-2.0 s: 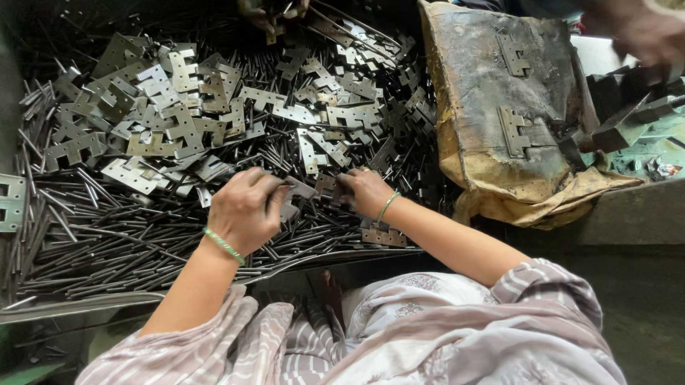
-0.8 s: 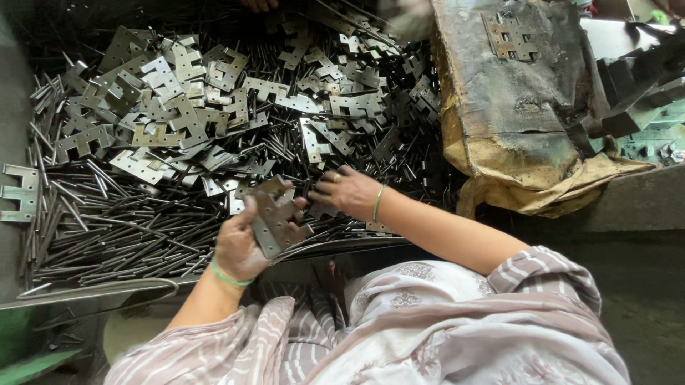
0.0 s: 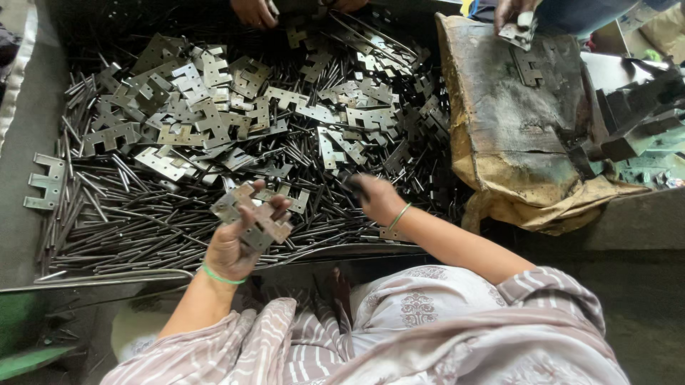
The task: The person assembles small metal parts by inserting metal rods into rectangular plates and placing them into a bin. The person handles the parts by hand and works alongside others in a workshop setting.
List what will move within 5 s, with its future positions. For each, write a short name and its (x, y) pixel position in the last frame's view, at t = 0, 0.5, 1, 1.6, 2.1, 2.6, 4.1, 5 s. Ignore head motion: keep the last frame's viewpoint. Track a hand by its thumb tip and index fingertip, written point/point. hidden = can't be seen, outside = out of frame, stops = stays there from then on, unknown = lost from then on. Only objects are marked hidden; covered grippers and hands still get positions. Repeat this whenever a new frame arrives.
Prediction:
steel hinge with rod: (255, 218) (351, 165) (490, 126) (520, 129) (520, 129) (520, 129) hidden hidden
steel hinge with rod: hidden (297, 190) (300, 189) (312, 213) (321, 220) (404, 160) (528, 135) (528, 135)
steel hinge with rod: hidden hidden hidden hidden hidden hidden (318, 193) (373, 169)
dark notched hinge plate: hidden hidden hidden (353, 185) (372, 194) hidden hidden hidden
left hand: (241, 213)/(259, 186) (316, 193)/(324, 187) (313, 210)/(314, 204) (318, 201)/(331, 194) (316, 213)/(330, 198) (318, 223)/(326, 190) (303, 196)/(307, 191) (285, 195)/(271, 167)
right hand: (356, 191)/(345, 175) (368, 180)/(361, 163) (487, 139)/(488, 122) (379, 218)/(365, 212) (371, 190)/(370, 180) (416, 180)/(412, 160) (410, 165)/(407, 155) (391, 176)/(374, 157)

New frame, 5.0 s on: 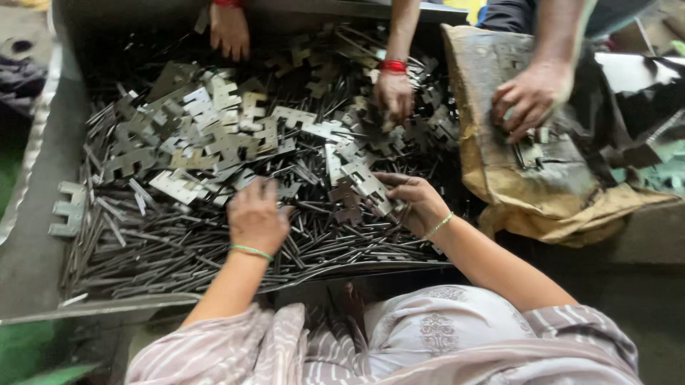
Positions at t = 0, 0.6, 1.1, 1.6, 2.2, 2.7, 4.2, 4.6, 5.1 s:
steel hinge with rod: (367, 187) (532, 121) (530, 130) hidden hidden hidden hidden hidden hidden
steel hinge with rod: hidden (283, 185) (254, 199) (281, 213) (308, 227) (403, 178) hidden hidden hidden
brownish notched hinge plate: hidden hidden (385, 245) (383, 212) (355, 194) hidden hidden hidden hidden
left hand: (285, 212)/(271, 186) (287, 214)/(286, 203) (281, 205)/(279, 189) (307, 247)/(312, 242) (319, 223)/(322, 206) (293, 254)/(295, 218) (215, 248)/(205, 242) (216, 253)/(204, 246) (222, 247)/(212, 241)
right hand: (387, 192)/(370, 173) (516, 132)/(529, 100) (377, 252)/(375, 237) (384, 217)/(379, 202) (371, 210)/(365, 185) (422, 180)/(414, 160) (468, 216)/(492, 197) (470, 218)/(500, 191) (468, 201)/(485, 183)

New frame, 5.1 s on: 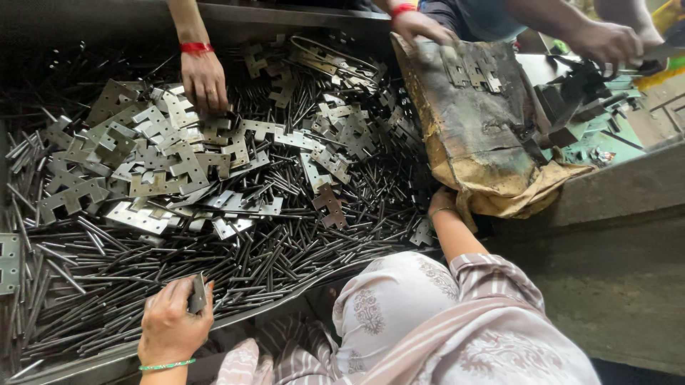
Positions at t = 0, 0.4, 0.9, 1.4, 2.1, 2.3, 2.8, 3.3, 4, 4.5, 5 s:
notched steel hinge plate: (197, 293) (199, 292) (279, 363) outside outside outside outside (356, 363) (355, 353) stops
left hand: (207, 284)/(194, 279) (203, 295)/(191, 277) (252, 335)/(248, 324) outside outside outside (76, 268)/(66, 262) (174, 321)/(220, 311) (346, 369)/(366, 344) stops
right hand: (428, 201)/(439, 182) (407, 193)/(408, 180) (371, 226)/(358, 171) (382, 377)/(337, 383) outside outside outside/(334, 382) (372, 378)/(342, 374) (390, 366)/(357, 357) (388, 364)/(351, 345) (385, 359)/(351, 339)

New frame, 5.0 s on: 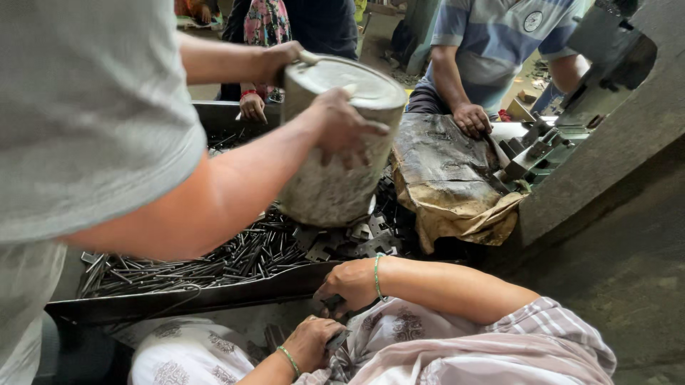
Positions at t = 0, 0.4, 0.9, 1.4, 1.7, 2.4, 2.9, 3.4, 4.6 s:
right hand: (343, 318)/(318, 302) (346, 318)/(318, 298) (344, 315)/(317, 295) (347, 313)/(319, 291) (347, 313)/(320, 291) (349, 306)/(322, 288) (347, 309)/(321, 287) (347, 308)/(320, 287) (356, 310)/(327, 288)

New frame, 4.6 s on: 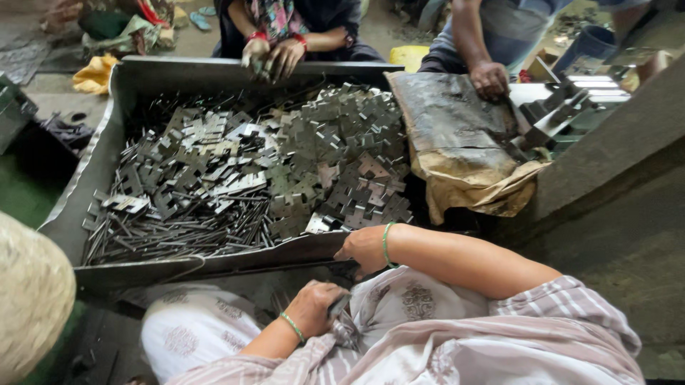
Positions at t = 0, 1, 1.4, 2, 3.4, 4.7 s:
notched steel hinge plate: (339, 306) (264, 215) (262, 213) (224, 189) (430, 129) (418, 129)
shiny steel hinge with rod: hidden hidden hidden hidden (243, 178) (201, 172)
left hand: (337, 314)/(347, 296) (269, 233)/(265, 224) (260, 232)/(265, 226) (256, 199)/(255, 195) (265, 213)/(250, 197) (248, 202)/(242, 183)
right hand: (364, 280)/(335, 257) (326, 203)/(303, 188) (319, 201)/(314, 191) (338, 192)/(330, 179) (418, 138)/(416, 125) (332, 183)/(322, 173)

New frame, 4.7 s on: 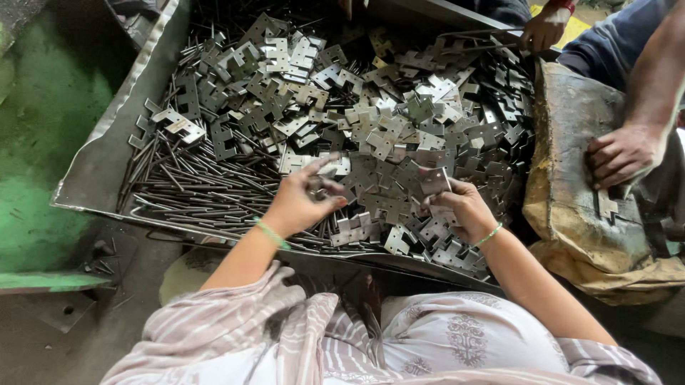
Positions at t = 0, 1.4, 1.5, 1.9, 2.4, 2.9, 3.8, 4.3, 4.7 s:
shiny steel hinge with rod: (318, 187) (639, 192) (607, 185) (618, 193) stops
shiny steel hinge with rod: hidden hidden hidden hidden (283, 161) (315, 187) (365, 205) (623, 158) (616, 176)
dark notched hinge plate: hidden hidden hidden hidden (364, 174) (394, 176) hidden hidden hidden
left hand: (335, 197)/(331, 161) (334, 192)/(331, 172) (333, 197)/(330, 174) (327, 212)/(327, 184) (290, 140)/(291, 132) (309, 189)/(308, 191) (354, 180)/(367, 181) (326, 196)/(321, 176) (330, 178)/(336, 172)
right hand: (438, 199)/(427, 176) (605, 180)/(634, 158) (582, 188)/(615, 168) (370, 202)/(353, 173) (368, 206)/(357, 192) (415, 172)/(410, 161) (374, 218)/(364, 167) (611, 160)/(631, 143) (601, 162)/(603, 160)

